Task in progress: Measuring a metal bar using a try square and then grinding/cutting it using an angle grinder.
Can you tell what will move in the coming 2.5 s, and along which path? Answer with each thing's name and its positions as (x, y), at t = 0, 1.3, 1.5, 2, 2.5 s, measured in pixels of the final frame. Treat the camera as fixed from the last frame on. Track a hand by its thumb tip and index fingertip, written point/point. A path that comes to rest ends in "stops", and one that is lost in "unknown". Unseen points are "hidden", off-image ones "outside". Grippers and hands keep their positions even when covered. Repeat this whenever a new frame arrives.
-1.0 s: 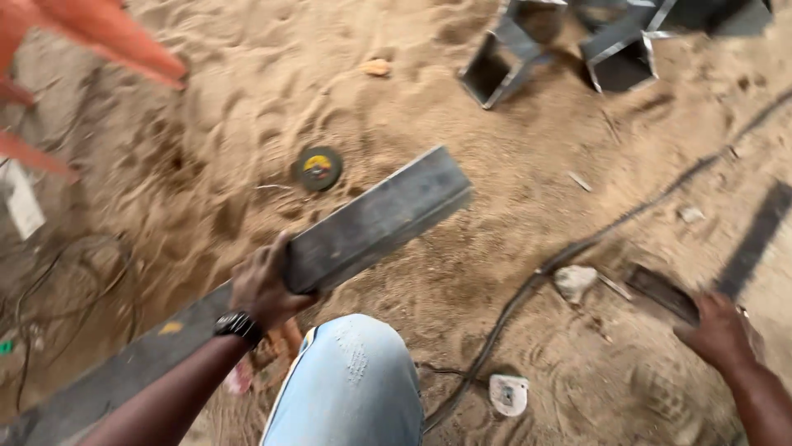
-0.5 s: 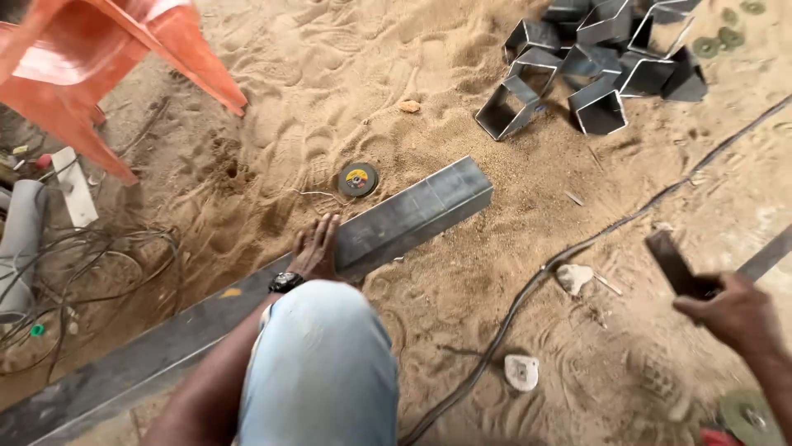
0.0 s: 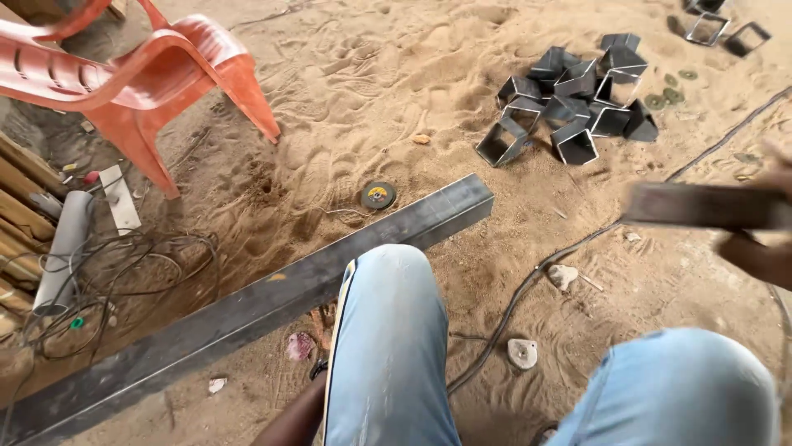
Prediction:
metal try square: hidden (525, 147) (483, 161) (409, 237) (407, 241)
left hand: (359, 279)/(336, 237) (406, 235)/(411, 237) (405, 216)/(417, 222) (374, 260)/(388, 262) (386, 258)/(386, 255)

